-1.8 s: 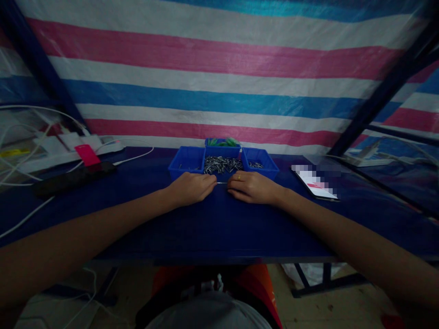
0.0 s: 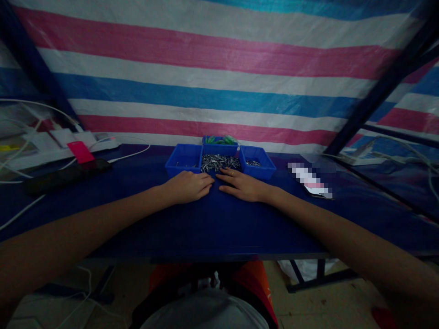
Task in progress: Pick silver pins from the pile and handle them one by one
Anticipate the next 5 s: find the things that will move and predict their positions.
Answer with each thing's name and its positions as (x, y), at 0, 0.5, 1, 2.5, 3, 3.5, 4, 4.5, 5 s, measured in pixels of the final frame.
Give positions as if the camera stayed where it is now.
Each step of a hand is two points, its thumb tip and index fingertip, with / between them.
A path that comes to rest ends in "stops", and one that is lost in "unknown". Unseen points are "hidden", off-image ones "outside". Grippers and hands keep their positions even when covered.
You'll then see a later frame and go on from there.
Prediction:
right hand: (219, 190)/(214, 176) (228, 185)/(219, 183) (229, 185)/(223, 184) stops

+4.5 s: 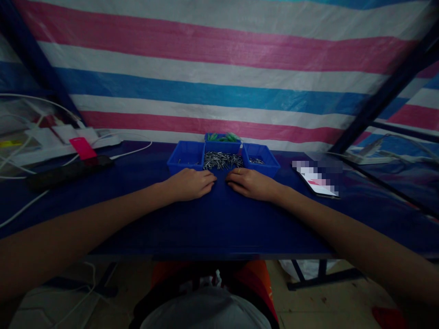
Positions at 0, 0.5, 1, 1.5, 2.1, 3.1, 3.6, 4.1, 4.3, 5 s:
silver pin: hidden hidden hidden hidden hidden (221, 187) (224, 187) (222, 182) (222, 182) (226, 202)
left hand: (211, 185)/(214, 182) (211, 185)/(214, 181) (211, 184)/(214, 181) (211, 186)/(212, 185) (212, 186)/(212, 185) (214, 187)/(212, 188) (215, 188)/(211, 189) (214, 184)/(212, 187) (218, 187)/(219, 185) (227, 205)/(227, 210)
right hand: (229, 185)/(225, 184) (229, 184)/(225, 182) (231, 183)/(225, 182) (230, 183)/(224, 179) (234, 180)/(225, 182) (231, 192)/(223, 191) (229, 192)/(231, 191) (225, 184)/(228, 188) (227, 185)/(229, 189) (225, 208)/(228, 222)

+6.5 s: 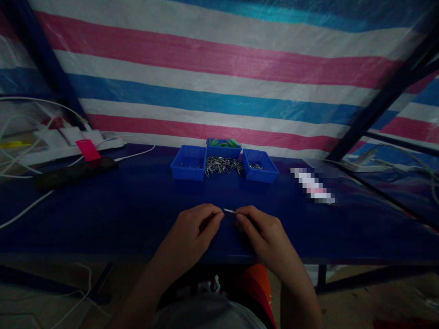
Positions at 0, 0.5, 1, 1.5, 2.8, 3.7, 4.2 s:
silver pin: (230, 211) (228, 213) (228, 214) (230, 217) (234, 219) (262, 149) hidden
left hand: (222, 215)/(225, 222) (221, 214)/(222, 220) (218, 215)/(222, 217) (222, 213)/(214, 233) (224, 221)/(228, 227) (228, 225)/(230, 219) (227, 235)/(228, 231)
right hand: (238, 216)/(233, 224) (236, 217)/(231, 220) (238, 217)/(234, 222) (240, 214)/(237, 228) (244, 218)/(238, 222) (268, 144)/(264, 146) (247, 165)/(241, 164)

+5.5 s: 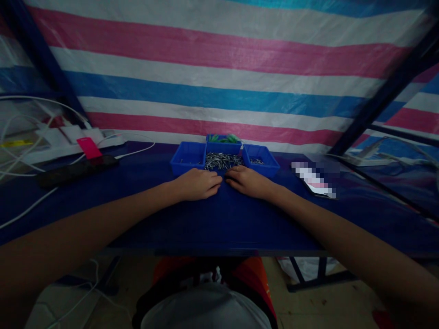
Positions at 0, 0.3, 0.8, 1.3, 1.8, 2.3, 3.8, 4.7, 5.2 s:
left hand: (217, 186)/(214, 187) (217, 187)/(214, 187) (218, 186)/(214, 187) (218, 187)/(214, 187) (222, 188)/(215, 186) (220, 186)/(216, 185) (223, 185)/(220, 182) (223, 185)/(221, 186) (225, 184)/(222, 192)
right hand: (226, 181)/(222, 180) (228, 183)/(222, 182) (231, 181)/(224, 180) (235, 179)/(226, 180) (233, 185)/(228, 186) (227, 187)/(225, 187) (224, 186)/(227, 188) (223, 190)/(228, 187) (230, 182)/(233, 192)

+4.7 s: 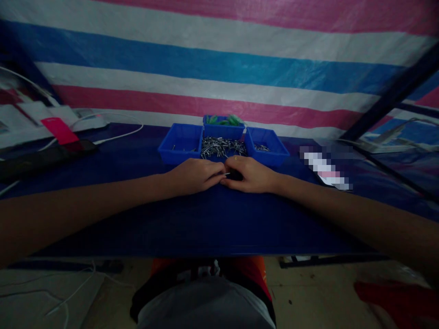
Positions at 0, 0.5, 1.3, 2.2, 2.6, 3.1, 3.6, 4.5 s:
left hand: (222, 176)/(220, 177) (225, 177)/(221, 185) (221, 178)/(215, 188) (221, 176)/(221, 181) (224, 178)/(229, 179) (223, 178)/(230, 180) (221, 181)/(221, 184) (218, 178)/(221, 182)
right hand: (222, 183)/(228, 179) (231, 174)/(233, 184) (232, 176)/(235, 185) (232, 175)/(236, 184) (232, 176)/(237, 186) (230, 179)/(235, 187) (230, 181)/(230, 183) (232, 182)/(239, 187)

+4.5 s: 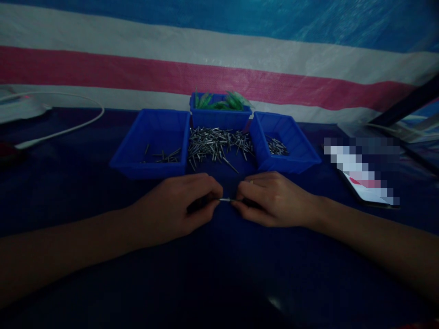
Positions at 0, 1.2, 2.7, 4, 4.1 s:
silver pin: (226, 200) (225, 188) hidden hidden hidden
silver pin: (231, 165) (231, 165) (224, 171) (224, 198) (221, 199)
left hand: (213, 200)/(217, 204) (212, 190)/(204, 205) (214, 204)/(201, 214) (216, 200)/(209, 203) (214, 201)/(208, 204)
right hand: (234, 203)/(243, 208) (233, 210)/(237, 205) (234, 195)/(221, 187) (232, 202)/(239, 207) (232, 201)/(240, 208)

